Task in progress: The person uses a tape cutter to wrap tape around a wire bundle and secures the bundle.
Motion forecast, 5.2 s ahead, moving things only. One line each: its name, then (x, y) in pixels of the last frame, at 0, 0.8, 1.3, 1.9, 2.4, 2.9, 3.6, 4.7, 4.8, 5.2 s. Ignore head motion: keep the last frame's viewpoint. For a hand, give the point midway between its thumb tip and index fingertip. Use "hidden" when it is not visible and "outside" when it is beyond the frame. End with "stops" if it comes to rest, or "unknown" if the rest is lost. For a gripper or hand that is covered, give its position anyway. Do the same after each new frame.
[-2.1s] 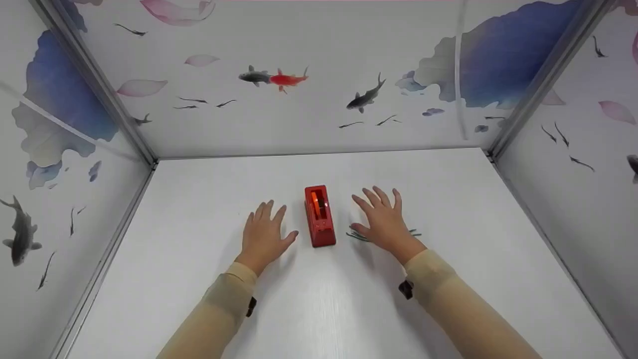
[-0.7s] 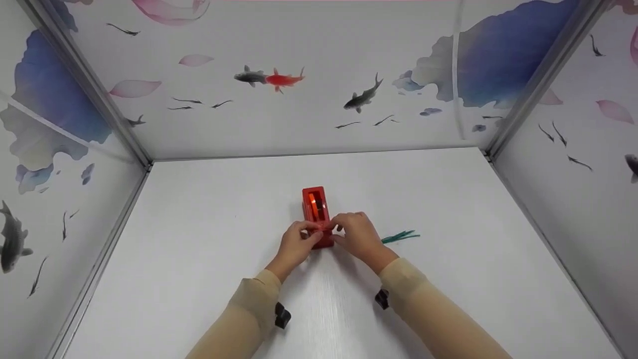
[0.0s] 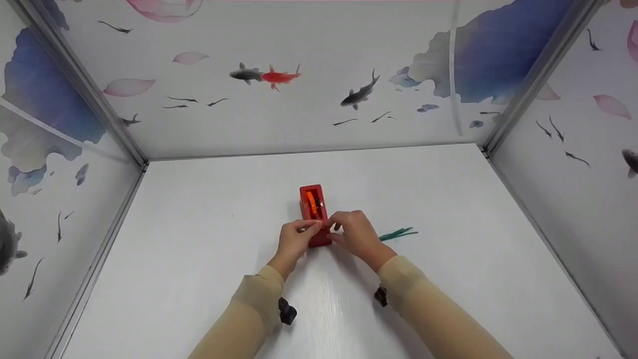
strip of clear tape: hidden (317, 228) (319, 236) (319, 243) stops
left hand: (326, 223) (322, 235) (326, 245) (330, 256) (329, 259) stops
right hand: (331, 231) (330, 232) (331, 232) (331, 232) (330, 232) (340, 231) (392, 235) (394, 244) stops

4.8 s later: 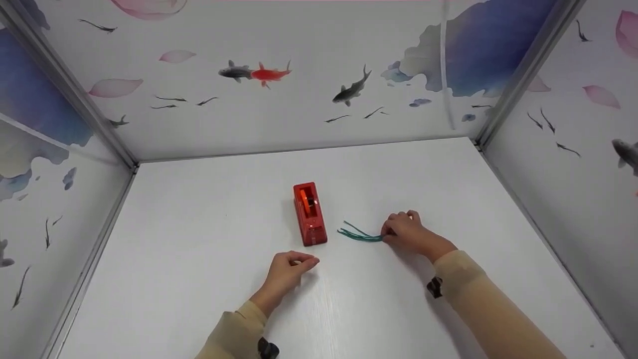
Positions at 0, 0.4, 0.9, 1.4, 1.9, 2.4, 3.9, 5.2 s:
green wire bundle: (378, 238) (377, 243) (373, 250) (365, 254) (353, 256) (322, 252) (312, 251) (313, 250)
right hand: (388, 239) (387, 243) (383, 250) (376, 251) (364, 254) (337, 250) (326, 251) (328, 249)

